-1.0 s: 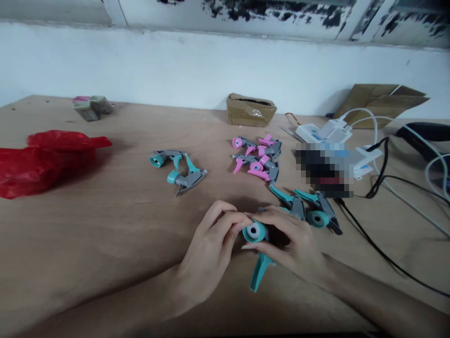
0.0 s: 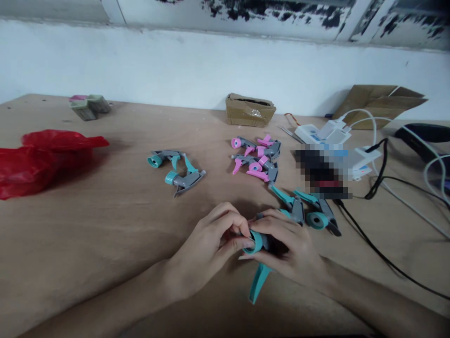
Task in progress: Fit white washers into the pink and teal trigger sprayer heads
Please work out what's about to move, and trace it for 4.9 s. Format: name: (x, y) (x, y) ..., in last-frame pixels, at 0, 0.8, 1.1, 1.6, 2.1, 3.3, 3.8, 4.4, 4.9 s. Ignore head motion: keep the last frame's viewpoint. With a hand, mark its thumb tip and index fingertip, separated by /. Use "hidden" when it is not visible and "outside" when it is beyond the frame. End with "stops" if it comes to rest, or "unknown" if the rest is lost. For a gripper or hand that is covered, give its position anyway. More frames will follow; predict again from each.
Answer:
teal and gray trigger sprayer head: (263, 252) (263, 246) (266, 250) (268, 249) (267, 249) (254, 247) (188, 182) (189, 174) (189, 174)
teal and gray trigger sprayer head: (293, 206) (293, 206) (293, 206) (293, 206) (293, 206) (293, 206) (286, 212) (283, 206) (266, 210)
small white washer: (251, 242) (250, 223) (259, 233) (262, 234) (261, 234) (247, 231) hidden hidden hidden
left hand: (248, 238)/(246, 244) (236, 231)/(251, 231) (250, 241)/(267, 242) (254, 266)/(269, 247) (266, 285)/(270, 248) (251, 240)/(247, 220) (175, 178)/(177, 169) (167, 167)/(166, 153) (271, 232)/(277, 224)
right hand: (246, 258)/(246, 237) (248, 252)/(250, 225) (250, 252)/(252, 226) (255, 249)/(255, 224) (253, 250)/(253, 221) (245, 245)/(244, 224) (268, 230)/(269, 197) (284, 230)/(282, 212) (276, 231)/(270, 208)

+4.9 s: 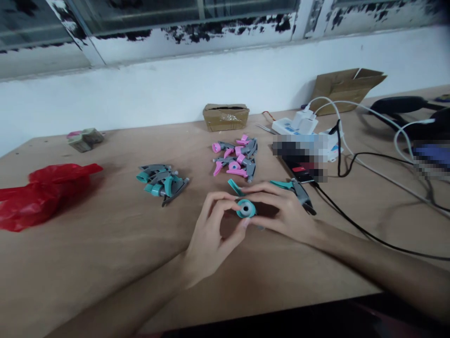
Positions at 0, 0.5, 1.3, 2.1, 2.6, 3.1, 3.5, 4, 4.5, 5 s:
teal and gray trigger sprayer head: (247, 205) (249, 211) (249, 213) (250, 215) (250, 217) (250, 219) (257, 206) (254, 217) stops
small white washer: (245, 208) (245, 212) (245, 213) (244, 215) (243, 219) (242, 222) (242, 222) (245, 216) stops
left hand: (243, 221)/(245, 213) (241, 225)/(249, 211) (234, 220)/(247, 211) (236, 215)/(248, 214) (241, 221)/(244, 219) (240, 217)/(240, 224) (233, 218)/(237, 224) (240, 222)/(251, 218) (243, 227)/(254, 218) (245, 234)/(255, 225)
right hand: (247, 219)/(240, 201) (247, 224)/(238, 201) (247, 225)/(240, 202) (246, 226)/(238, 206) (246, 228)/(239, 209) (244, 233)/(239, 213) (251, 216)/(249, 201) (245, 232)/(245, 213) (249, 224)/(249, 209) (249, 229)/(246, 209)

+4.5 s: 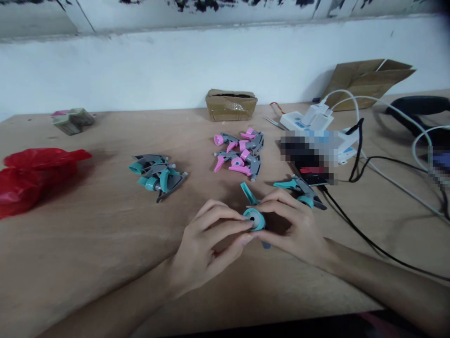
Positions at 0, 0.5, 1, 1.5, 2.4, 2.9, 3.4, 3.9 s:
left hand: (246, 236)/(259, 227) (248, 244)/(260, 237) (248, 243)/(259, 240) (241, 238)/(254, 234) (246, 244)/(262, 235) (236, 233)/(244, 226) (248, 241)/(254, 226) (253, 247)/(253, 223)
right hand: (252, 230)/(253, 215) (251, 237)/(249, 215) (254, 243)/(251, 218) (255, 241)/(253, 215) (254, 236)/(249, 216) (252, 233)/(248, 211) (253, 232)/(247, 212) (250, 237)/(245, 214)

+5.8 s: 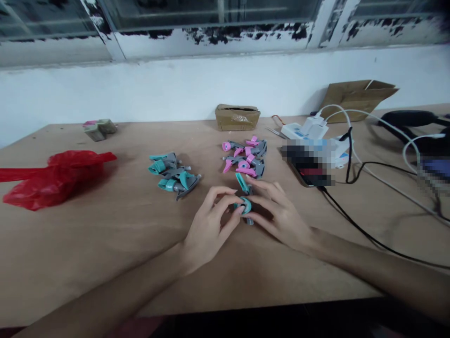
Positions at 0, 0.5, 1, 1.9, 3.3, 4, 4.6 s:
small white washer: (243, 207) (244, 202) (240, 204) (241, 203) (240, 209) (239, 213) (233, 201)
left hand: (238, 210)/(245, 204) (238, 212)/(248, 202) (234, 200)/(242, 202) (233, 201)/(243, 201) (238, 205)/(238, 210) (232, 209)/(237, 215) (231, 204)/(230, 196)
right hand: (250, 213)/(243, 199) (250, 210)/(243, 197) (246, 211)/(244, 199) (247, 209)/(241, 199) (247, 215)/(241, 205) (245, 221)/(245, 210) (253, 216)/(251, 206)

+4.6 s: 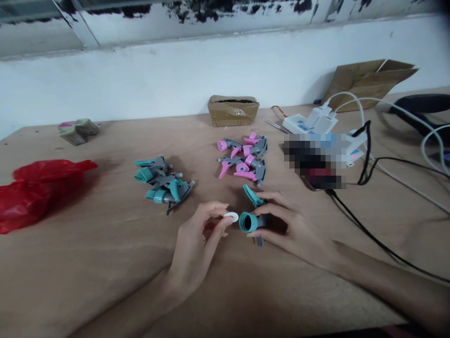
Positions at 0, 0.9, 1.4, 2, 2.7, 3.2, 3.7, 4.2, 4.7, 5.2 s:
teal and gray trigger sprayer head: (254, 218) (254, 216) (254, 217) (252, 219) (251, 220) (251, 222) (251, 222) (250, 222) (252, 228) (250, 228)
small white washer: (231, 217) (248, 222) (248, 223) (247, 225) (246, 227) (246, 228) (245, 228) (245, 229) (245, 231) (244, 234)
left hand: (229, 221)/(228, 211) (241, 241)/(256, 223) (239, 246)/(256, 224) (247, 247)/(253, 230) (239, 244)/(246, 236) (239, 246)/(248, 238) (241, 249)/(251, 236) (243, 252)/(253, 239) (249, 257)/(256, 241) (236, 246)/(249, 235)
right hand: (255, 233)/(253, 220) (255, 231)/(251, 218) (257, 230)/(252, 219) (255, 229)/(250, 219) (254, 232)/(250, 223) (253, 235)/(250, 224) (254, 233)/(248, 223) (252, 237)/(248, 227) (253, 238)/(248, 230) (252, 242)/(247, 231)

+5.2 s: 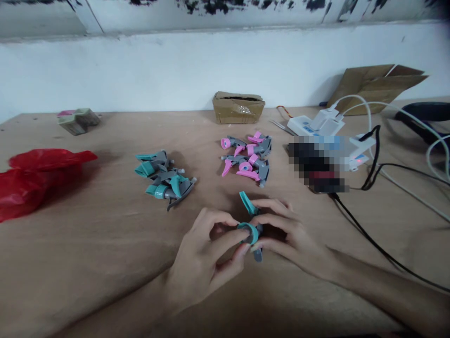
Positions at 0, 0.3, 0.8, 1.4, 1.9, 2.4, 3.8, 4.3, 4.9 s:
teal and gray trigger sprayer head: (252, 228) (254, 223) (251, 229) (252, 227) (255, 228) (252, 233) (238, 210) (156, 173) (158, 173)
left hand: (238, 245)/(252, 235) (241, 245)/(254, 230) (244, 249)/(250, 236) (247, 247)/(250, 236) (244, 242)/(248, 234) (251, 246)/(254, 231) (233, 221)/(232, 206) (145, 176)/(137, 165) (256, 163)/(248, 159)
right hand: (254, 242)/(249, 231) (256, 235)/(250, 225) (254, 244)/(250, 234) (255, 242)/(250, 230) (257, 243)/(251, 231) (256, 246)/(247, 234) (255, 253)/(258, 215) (255, 234)/(256, 212) (260, 216)/(261, 197)

